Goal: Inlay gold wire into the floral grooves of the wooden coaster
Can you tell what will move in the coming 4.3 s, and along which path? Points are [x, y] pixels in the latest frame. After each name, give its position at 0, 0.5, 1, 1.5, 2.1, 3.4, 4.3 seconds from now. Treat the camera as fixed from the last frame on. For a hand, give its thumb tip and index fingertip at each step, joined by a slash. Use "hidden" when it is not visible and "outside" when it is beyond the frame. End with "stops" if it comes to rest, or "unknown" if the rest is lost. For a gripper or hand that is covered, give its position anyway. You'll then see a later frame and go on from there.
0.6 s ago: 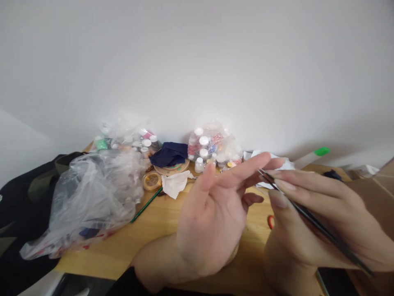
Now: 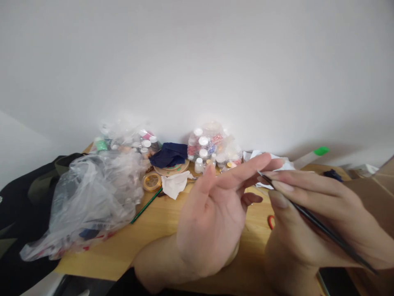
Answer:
left hand: [207, 155]/[278, 158] [209, 155]/[278, 158] [212, 158]/[278, 158] [214, 159]/[280, 159] [217, 158]/[281, 158] [213, 157]/[282, 158] [208, 156]/[280, 157]
right hand: [269, 191]/[271, 190] [270, 193]/[259, 192] [263, 190]/[256, 190] [276, 194]/[269, 193] [272, 196]/[265, 192] [264, 189]/[265, 187] unknown

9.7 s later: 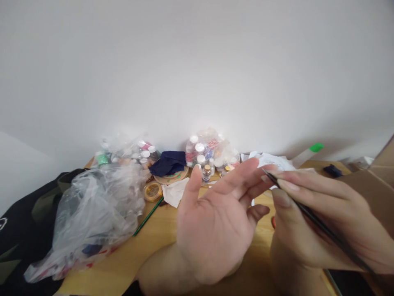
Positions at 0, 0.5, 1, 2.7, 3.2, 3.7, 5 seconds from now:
black tweezers: [319, 224] [318, 224] [316, 225] [319, 222] [307, 254] hidden [257, 218]
left hand: [197, 163]/[257, 162] [199, 163]/[263, 162] [198, 163]/[260, 161] [201, 163]/[256, 170] [244, 189]/[250, 187] [141, 276]/[133, 290] [188, 286]/[188, 258]
right hand: [272, 195]/[265, 188] [267, 194]/[264, 192] [272, 195]/[265, 192] [274, 193]/[261, 189] [256, 215]/[253, 211] unknown

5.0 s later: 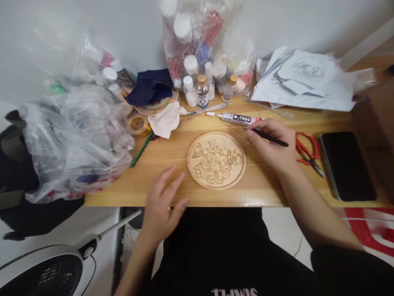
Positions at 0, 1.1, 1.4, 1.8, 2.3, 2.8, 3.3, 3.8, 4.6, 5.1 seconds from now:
black tweezers: [268, 136] [273, 135] [272, 133] [276, 122] [277, 143] [269, 143] stops
left hand: [185, 199]/[184, 180] [233, 163]/[215, 136] [231, 161]/[216, 135] [204, 134]/[209, 133] [204, 127]/[210, 127] [204, 129]/[210, 129] [204, 128]/[210, 130] [204, 129]/[210, 131] stops
right hand: [248, 133]/[247, 132] [252, 129]/[252, 128] [253, 129]/[253, 128] [266, 131]/[261, 112] [268, 142]/[265, 135] [260, 140]/[257, 133] [243, 158]/[240, 139] [198, 188]/[198, 156] [203, 173]/[205, 143] [199, 177]/[205, 142]

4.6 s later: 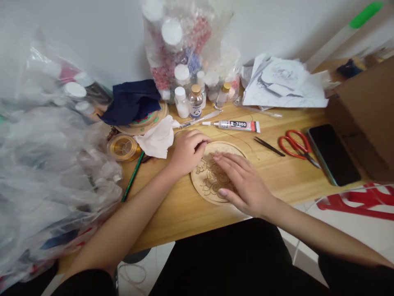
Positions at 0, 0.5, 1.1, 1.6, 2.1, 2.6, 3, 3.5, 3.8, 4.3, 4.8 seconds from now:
left hand: [203, 141]/[211, 144] [204, 142]/[211, 144] [205, 143]/[211, 144] [205, 142]/[212, 145] [207, 142]/[211, 145] [206, 142]/[212, 144] [205, 142]/[212, 144] [205, 143]/[212, 144] [205, 143]/[212, 145] [207, 142]/[212, 144] [204, 141]/[210, 136]
right hand: [217, 192]/[212, 158] [212, 197]/[209, 155] [222, 176]/[212, 150] [218, 207]/[208, 166] [239, 176]/[231, 146] [228, 198]/[224, 156] [219, 204]/[212, 163] [217, 200]/[219, 157] [243, 160]/[230, 146] [230, 125]/[228, 115] [231, 130]/[231, 124]

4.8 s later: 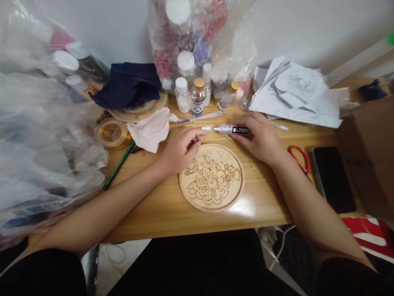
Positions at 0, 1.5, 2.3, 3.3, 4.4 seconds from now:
B-7000 glue tube: [238, 130] [233, 138] [239, 126] stops
left hand: [199, 142]/[207, 138] [202, 144]/[206, 143] [194, 139]/[200, 123] [205, 142]/[206, 145] [203, 141]/[201, 145]
right hand: [231, 135]/[232, 128] [227, 141]/[230, 135] [242, 148]/[243, 149] [234, 154]/[241, 157] [232, 157]/[230, 160]

